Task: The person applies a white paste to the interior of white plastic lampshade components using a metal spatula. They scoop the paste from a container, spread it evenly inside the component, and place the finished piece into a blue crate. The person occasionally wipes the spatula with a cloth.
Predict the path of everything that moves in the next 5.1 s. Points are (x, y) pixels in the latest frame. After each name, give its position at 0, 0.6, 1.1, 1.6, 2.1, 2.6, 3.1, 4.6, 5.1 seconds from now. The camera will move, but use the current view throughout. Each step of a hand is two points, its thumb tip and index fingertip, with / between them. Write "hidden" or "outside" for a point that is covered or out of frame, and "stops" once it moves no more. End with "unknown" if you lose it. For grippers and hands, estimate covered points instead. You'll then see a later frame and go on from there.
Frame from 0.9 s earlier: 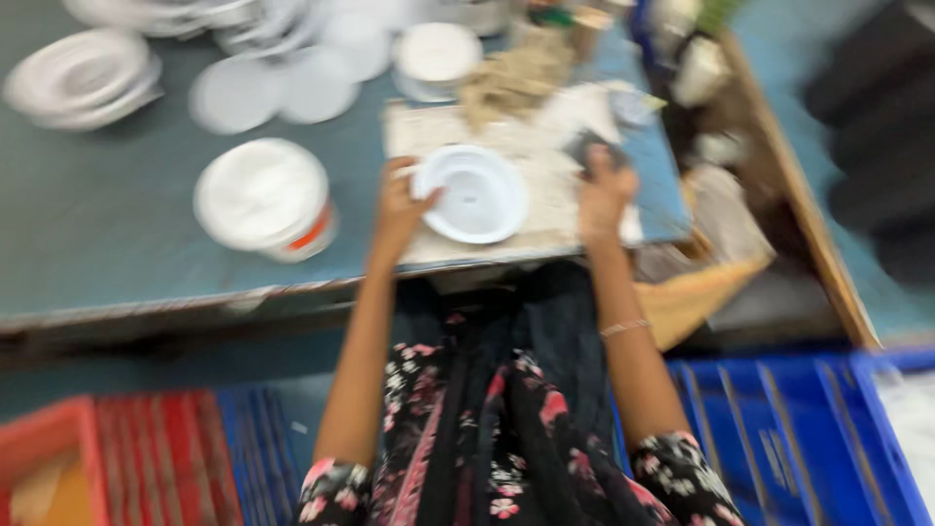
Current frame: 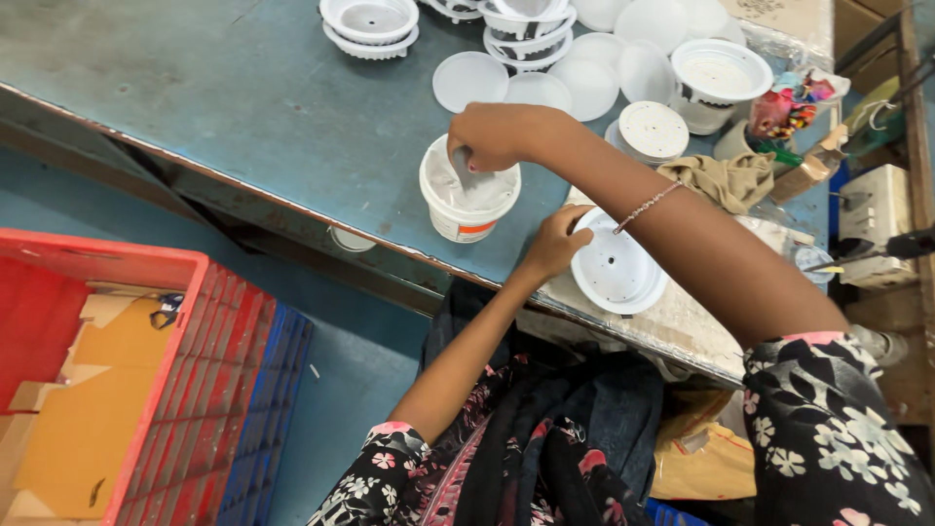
metal spatula: (469, 168) (463, 172) (506, 134) (653, 226) (646, 240) (639, 255) (633, 269) stops
beige cloth: (723, 180) (723, 180) (723, 180) (723, 180) (723, 180) (663, 181) (733, 267) (704, 391) (762, 389)
left hand: (587, 234)/(596, 213) (591, 233)/(599, 211) (592, 218)/(596, 208) (520, 179)/(567, 163) (680, 201)/(673, 165) (710, 193)/(709, 190) (775, 258)/(773, 258) (668, 317)/(749, 278) (667, 337)/(748, 365)
right hand: (476, 169)/(460, 170) (469, 187)/(447, 155) (506, 129)/(514, 117) (661, 227)/(660, 210) (649, 288)/(643, 253) (645, 292)/(645, 264) (755, 306)/(853, 265) (755, 393)/(789, 387) (840, 400)/(860, 393)

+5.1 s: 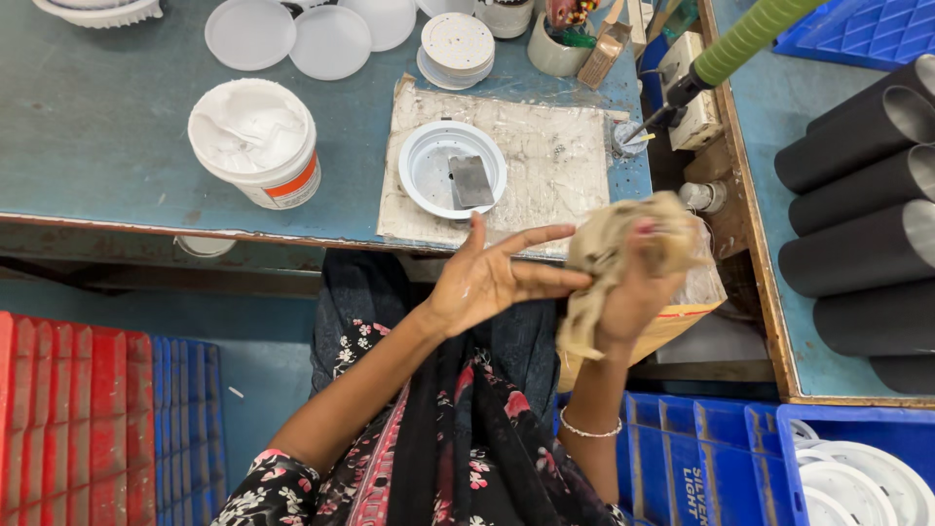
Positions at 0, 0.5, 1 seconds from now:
beige cloth: (619, 256) (546, 255) (459, 284)
left hand: (475, 223)/(564, 229) (536, 266)/(546, 248) (436, 178)/(501, 158)
right hand: (637, 232)/(653, 220) (573, 231)/(585, 209) (440, 310)/(446, 265)

